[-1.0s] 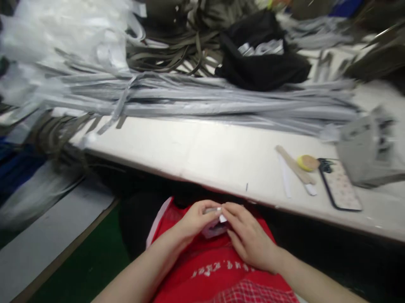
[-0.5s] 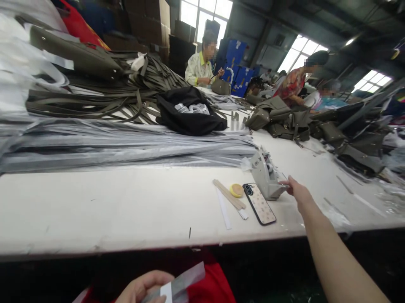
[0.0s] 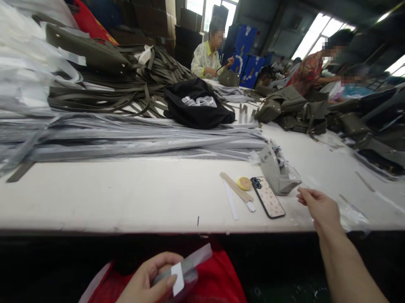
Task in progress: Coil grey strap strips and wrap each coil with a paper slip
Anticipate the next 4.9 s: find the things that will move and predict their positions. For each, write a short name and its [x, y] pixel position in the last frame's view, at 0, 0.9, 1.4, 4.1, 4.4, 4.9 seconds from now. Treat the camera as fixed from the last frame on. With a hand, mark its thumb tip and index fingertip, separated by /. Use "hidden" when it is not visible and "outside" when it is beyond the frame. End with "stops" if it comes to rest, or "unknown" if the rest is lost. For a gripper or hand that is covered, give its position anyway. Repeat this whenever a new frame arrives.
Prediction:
grey strap in translucent sleeve: hidden hidden hidden [183, 160] [163, 193] [116, 256]
right hand: [300, 189]/[301, 192] [152, 279]/[160, 283] [150, 272]/[165, 280] [185, 212]/[183, 211] [188, 189]/[184, 190] [140, 249]/[138, 245]

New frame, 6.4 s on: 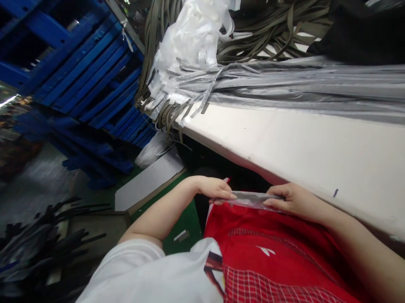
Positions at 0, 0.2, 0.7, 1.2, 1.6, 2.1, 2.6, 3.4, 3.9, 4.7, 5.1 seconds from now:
grey strap in translucent sleeve: [249, 199] [247, 199] [243, 198] [240, 190] [225, 174] [223, 185] [235, 168] [217, 166] [225, 190] [223, 169] [206, 175]
left hand: [238, 198]/[228, 205] [238, 181]/[234, 204] [230, 167]/[237, 193] [219, 183]/[219, 199] [208, 159]/[217, 152] [207, 170]/[232, 195] [225, 179]/[223, 184] [211, 167]/[204, 149] [219, 171]/[226, 208] [232, 181]/[226, 169] [199, 158]/[205, 188]
right hand: [264, 203]/[269, 209] [264, 198]/[268, 207] [260, 195]/[261, 205] [253, 197]/[244, 189] [234, 195]/[235, 210] [231, 189]/[219, 184] [249, 172]/[247, 174] [245, 190]/[246, 205] [243, 188]/[229, 170] [252, 182]/[249, 193] [242, 183]/[238, 170]

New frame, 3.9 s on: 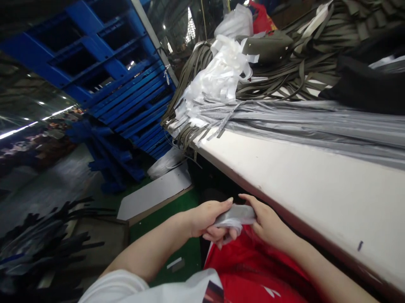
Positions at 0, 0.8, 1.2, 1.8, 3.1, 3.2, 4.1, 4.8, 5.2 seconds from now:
grey strap in translucent sleeve: [234, 217] [235, 196] [217, 198] [207, 163] [238, 218] [255, 212] [290, 272] [292, 276] [290, 273]
white paper slip: hidden hidden hidden hidden hidden hidden outside outside [375, 230]
left hand: [231, 197]/[234, 237] [242, 209]/[237, 195] [213, 180]/[215, 212] [189, 146]/[208, 149] [243, 195]/[243, 227] [241, 188]/[259, 211] [295, 252]/[291, 264] [297, 256]/[295, 264] [298, 256]/[295, 265]
right hand: [253, 219]/[240, 197] [263, 215]/[259, 225] [253, 213]/[249, 199] [242, 218]/[239, 230] [257, 221]/[251, 226] [259, 215]/[248, 215] outside unknown

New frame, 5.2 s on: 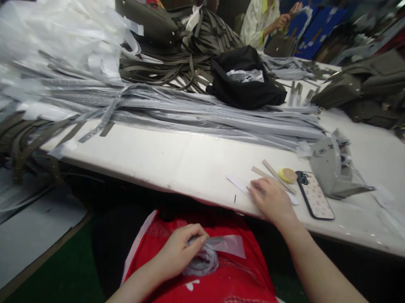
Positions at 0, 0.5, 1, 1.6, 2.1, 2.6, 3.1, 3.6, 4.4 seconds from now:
grey strap in translucent sleeve: [202, 258] [206, 250] [207, 250] [207, 255] [208, 259] [204, 258] [213, 263] [212, 261] [196, 266]
white paper slip: [240, 186] [247, 193] stops
brown paper slip: [261, 173] [270, 177] [270, 177] [267, 175] [275, 179] stops
brown and white paper slip: [277, 176] [277, 176] [277, 176] [273, 171] [228, 241] [212, 242] [214, 251] [214, 236] [199, 240]
left hand: [206, 238]/[206, 246] [209, 231]/[206, 242] [210, 230]/[208, 241] [209, 235]/[209, 243] [209, 235]/[212, 240] [208, 234]/[210, 240] [213, 244]/[216, 254] [212, 244]/[214, 253] [204, 236]/[200, 251]
right hand: [254, 186]/[254, 183] [308, 188]/[313, 182] [302, 185]/[311, 181] [284, 181]/[284, 181] [254, 244]/[249, 241] [216, 259]/[220, 266] [217, 240]/[218, 245] [205, 232]/[206, 240] [210, 246]/[211, 251]

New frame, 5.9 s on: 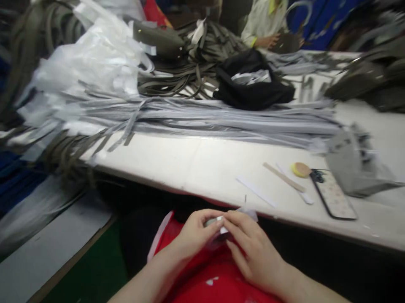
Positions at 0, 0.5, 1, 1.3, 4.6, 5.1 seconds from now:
grey strap in translucent sleeve: hidden hidden hidden hidden [168, 114] [172, 103]
brown and white paper slip: [222, 226] [219, 228] [216, 230] [214, 231] hidden hidden
right hand: [237, 242]/[222, 223] [396, 171]/[380, 176] [384, 200]/[381, 204] [254, 228]/[250, 233] unknown

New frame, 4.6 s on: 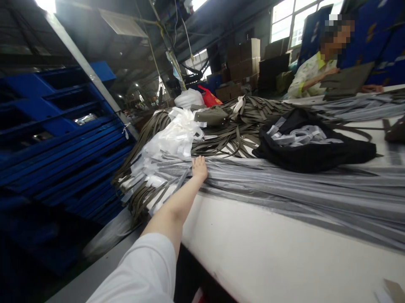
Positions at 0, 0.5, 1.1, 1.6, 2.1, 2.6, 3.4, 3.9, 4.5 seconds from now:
grey strap in translucent sleeve: [212, 173] [214, 177] [265, 220] [198, 280] outside [115, 282] outside outside outside
left hand: [206, 167]/[205, 159] [192, 181]/[192, 181] outside/[224, 267] [184, 234]/[186, 232] [128, 263]/[152, 254] [127, 279]/[148, 259] [190, 286]/[206, 295] outside [178, 293]/[189, 275]

